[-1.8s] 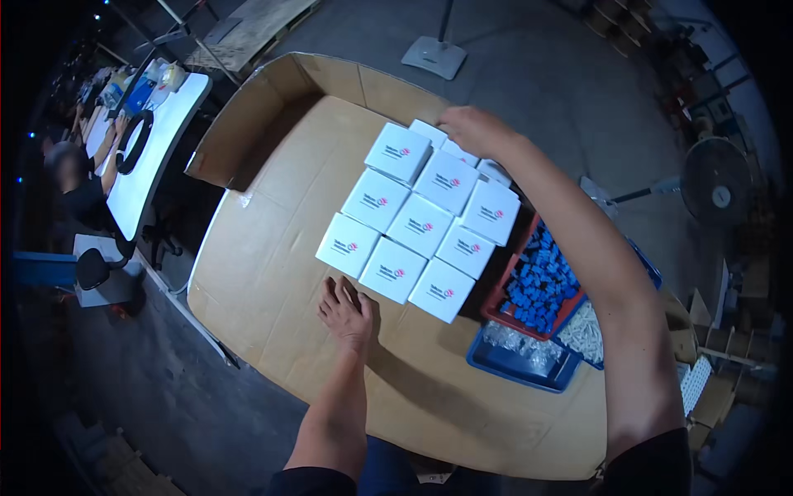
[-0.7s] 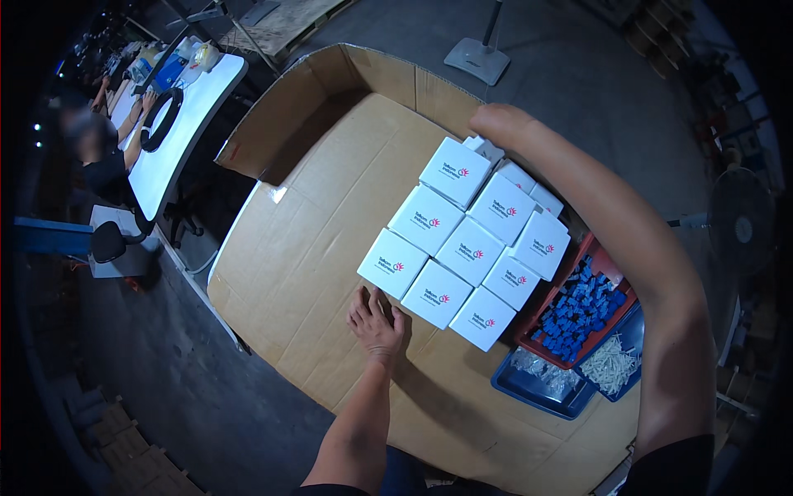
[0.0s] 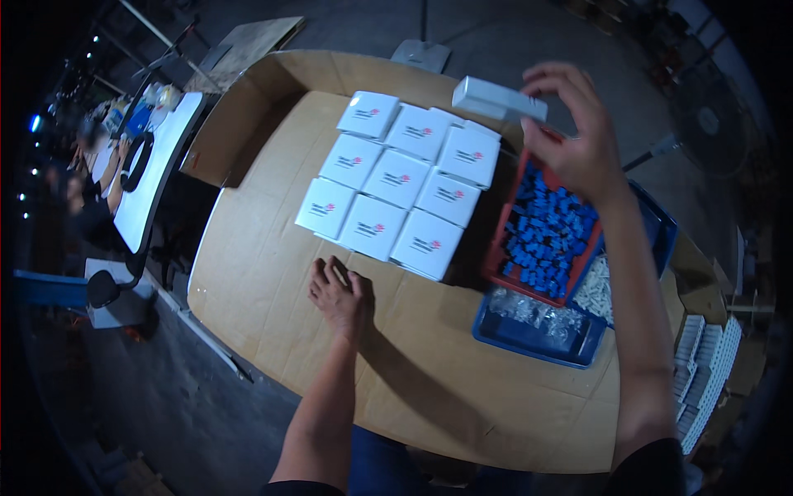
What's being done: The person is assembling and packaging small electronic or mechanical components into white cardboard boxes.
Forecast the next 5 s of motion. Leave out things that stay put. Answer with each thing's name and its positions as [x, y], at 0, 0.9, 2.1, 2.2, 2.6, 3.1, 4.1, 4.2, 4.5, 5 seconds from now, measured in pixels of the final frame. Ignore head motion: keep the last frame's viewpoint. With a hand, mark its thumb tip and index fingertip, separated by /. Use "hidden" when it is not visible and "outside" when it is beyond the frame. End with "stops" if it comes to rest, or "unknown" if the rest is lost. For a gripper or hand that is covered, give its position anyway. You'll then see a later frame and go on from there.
white plastic box base: [498, 102] [555, 472] [501, 452] [501, 453] [495, 456] [499, 455] [492, 447] stops
white square box lid: [499, 93] [559, 471] [507, 456] [507, 456] [501, 459] [504, 457] [496, 449] stops
left hand: [351, 274]/[330, 260] [380, 311]/[365, 291] [503, 449]/[513, 437] [503, 451]/[511, 432] [496, 451]/[505, 432] [500, 449]/[508, 428] [493, 441]/[501, 433] [493, 441]/[501, 434] [491, 441]/[499, 431] [490, 440]/[498, 426]
right hand: [534, 117]/[534, 92] [550, 469]/[587, 459] [487, 473]/[512, 448] [489, 474]/[512, 446] [482, 481]/[510, 449] [487, 481]/[513, 447] [497, 470]/[503, 439] stops

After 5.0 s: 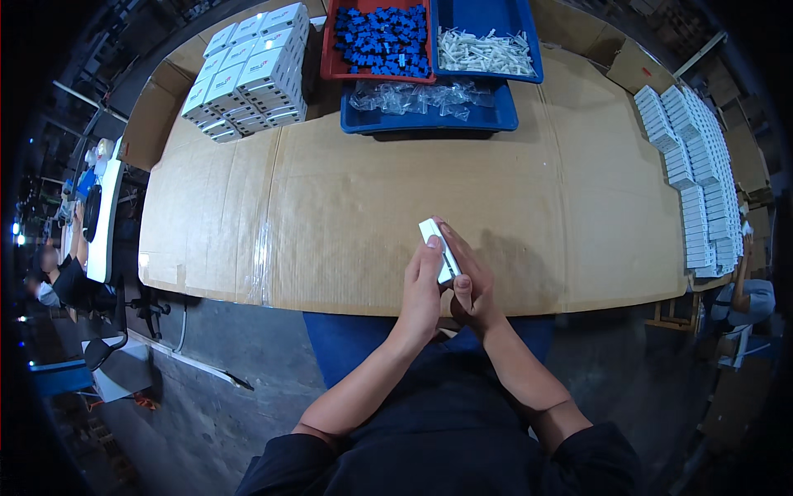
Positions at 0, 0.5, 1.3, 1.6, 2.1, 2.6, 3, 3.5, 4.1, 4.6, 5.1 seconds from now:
white plastic box base: [436, 250] [421, 241] [422, 241] [433, 248] [427, 263] [425, 269] [422, 272] [422, 254] [444, 264] [433, 254] [402, 239]
white square box lid: [445, 248] [430, 241] [430, 240] [444, 246] [436, 261] [435, 267] [433, 269] [432, 254] [456, 265] [445, 255] [412, 234]
left hand: [428, 237]/[446, 235] [420, 234]/[411, 202] [421, 251]/[413, 212] [448, 279]/[420, 209] [453, 299]/[416, 219] [422, 292]/[419, 234] [417, 295]/[416, 238] [412, 282]/[411, 228] [428, 247]/[466, 248] [418, 244]/[454, 243] [405, 234]/[389, 209]
right hand: [460, 278]/[443, 227] [429, 274]/[434, 235] [439, 276]/[434, 240] [459, 247]/[434, 235] [436, 266]/[431, 240] [441, 276]/[428, 255] [439, 280]/[425, 257] [450, 268]/[434, 241] [441, 305]/[453, 236] [436, 288]/[440, 230] [438, 263]/[433, 221]

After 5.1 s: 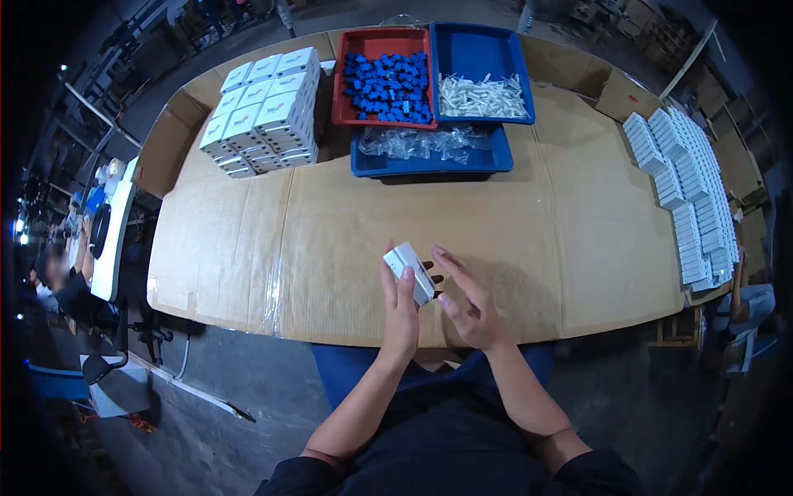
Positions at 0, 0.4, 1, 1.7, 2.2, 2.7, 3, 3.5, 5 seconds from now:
white plastic box base: [406, 274] [410, 273] [405, 286] [437, 305] [438, 302] [430, 304] [423, 289] [447, 297] [424, 285]
white square box lid: [416, 269] [420, 270] [412, 283] [446, 300] [450, 304] [444, 302] [436, 289] [458, 299] [437, 281]
left hand: [410, 269]/[394, 246] [409, 272]/[417, 257] [403, 283]/[421, 288] [446, 340]/[409, 269] [438, 305]/[429, 261] [437, 317]/[424, 262] [430, 306]/[415, 249] [447, 328]/[443, 255] [423, 301]/[419, 256]
right hand: [441, 294]/[435, 256] [434, 303]/[429, 269] [431, 306]/[428, 285] [466, 298]/[442, 291] [448, 335]/[455, 286] [455, 332]/[450, 286] [468, 302]/[448, 267] [471, 281]/[439, 279] [442, 283]/[424, 268]

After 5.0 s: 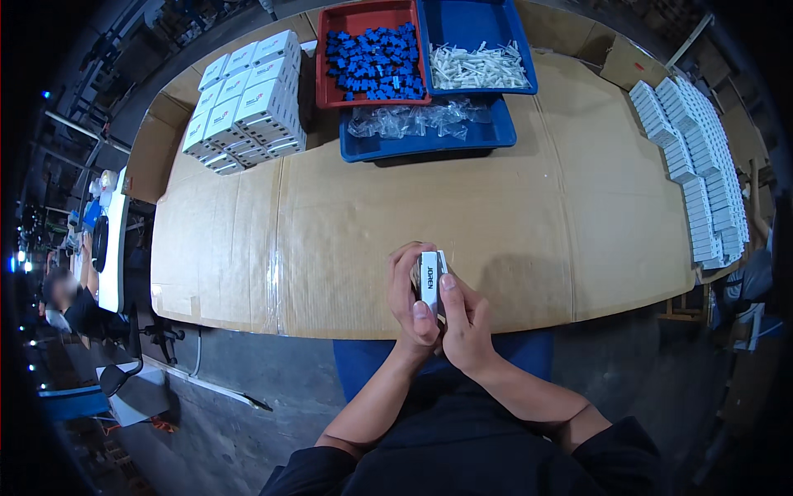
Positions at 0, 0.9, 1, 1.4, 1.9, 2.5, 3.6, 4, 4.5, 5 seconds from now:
white plastic box base: [429, 280] [439, 292] [437, 294] [461, 279] [426, 276] [437, 266] [437, 268] [438, 268] [427, 269] [436, 289]
white square box lid: [442, 275] [450, 294] [448, 297] [472, 279] [437, 274] [447, 264] [446, 263] [447, 267] [437, 268] [447, 289]
left hand: [427, 300]/[422, 248] [417, 268]/[462, 259] [417, 272]/[461, 265] [468, 302]/[457, 261] [432, 275]/[407, 238] [441, 267]/[427, 243] [453, 303]/[419, 233] [428, 256]/[430, 231] [427, 273]/[419, 233] [436, 305]/[422, 252]
right hand: [448, 279]/[428, 260] [433, 332]/[438, 256] [433, 337]/[435, 261] [495, 320]/[456, 252] [451, 309]/[444, 263] [460, 286]/[457, 262] [456, 272]/[448, 264] [449, 287]/[449, 251] [441, 311]/[442, 258] [471, 306]/[445, 271]

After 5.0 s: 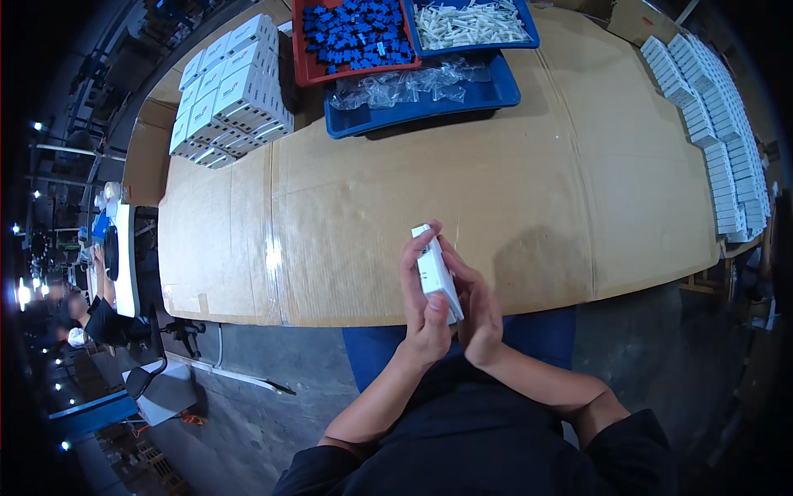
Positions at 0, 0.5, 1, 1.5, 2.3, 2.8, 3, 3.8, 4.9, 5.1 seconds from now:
white plastic box base: [434, 273] [450, 277] [450, 267] [432, 257] [405, 248] [399, 231] [402, 220] stops
white square box lid: [446, 273] [462, 278] [465, 269] [449, 262] [494, 234] [488, 234] [477, 214] stops
small clear plastic bag: hidden hidden hidden hidden hidden hidden hidden [449, 93] [436, 239] [427, 236]
left hand: [432, 294]/[417, 232] [450, 313]/[440, 228] [444, 296]/[442, 216] [423, 272]/[424, 214] [398, 265]/[393, 241] [412, 287]/[403, 245] [427, 277]/[409, 234] [422, 274]/[402, 242] [417, 227]/[420, 223] [400, 227]/[408, 225]
right hand: [475, 291]/[445, 251] [475, 260]/[453, 260] [469, 255]/[447, 256] [453, 284]/[452, 242] [502, 251]/[524, 216] [485, 276]/[485, 249] [468, 261]/[473, 228] [446, 115]/[458, 106] [457, 237]/[450, 218] [469, 217]/[458, 209]

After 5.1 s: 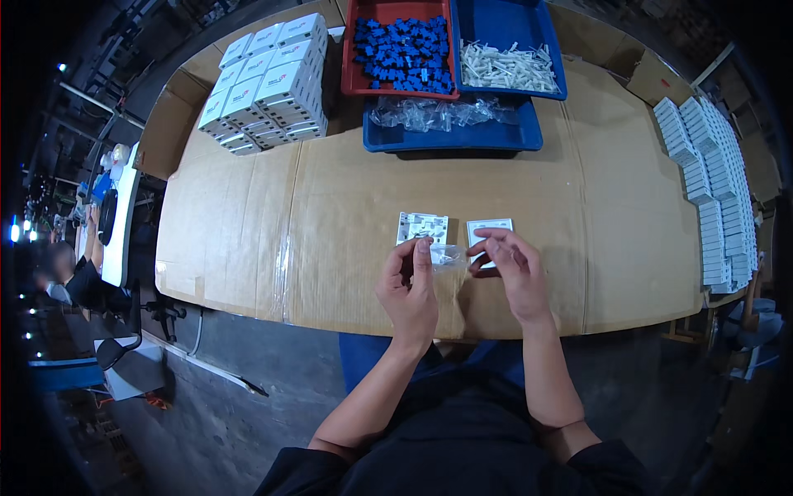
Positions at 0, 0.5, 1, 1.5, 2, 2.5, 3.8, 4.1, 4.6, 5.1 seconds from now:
small clear plastic bag: [446, 255] [446, 250] [437, 244] [418, 258] [450, 255] [457, 252] [447, 249] [447, 254] [446, 267] [441, 265]
left hand: [424, 244]/[430, 244] [428, 239]/[439, 248] [404, 241]/[415, 237] [394, 258]/[407, 260] [426, 270]/[431, 262] [440, 261]/[442, 260] [447, 267]/[440, 265] [434, 256]/[440, 257] [436, 258]/[439, 254] [436, 259]/[426, 249]
right hand: [485, 244]/[475, 236] [472, 238]/[451, 245] [439, 244]/[433, 224] [430, 247]/[418, 255] [471, 236]/[457, 237] [471, 261]/[473, 253] [462, 255]/[467, 244] [466, 260]/[471, 249] [458, 266]/[459, 254] [459, 269]/[454, 265]

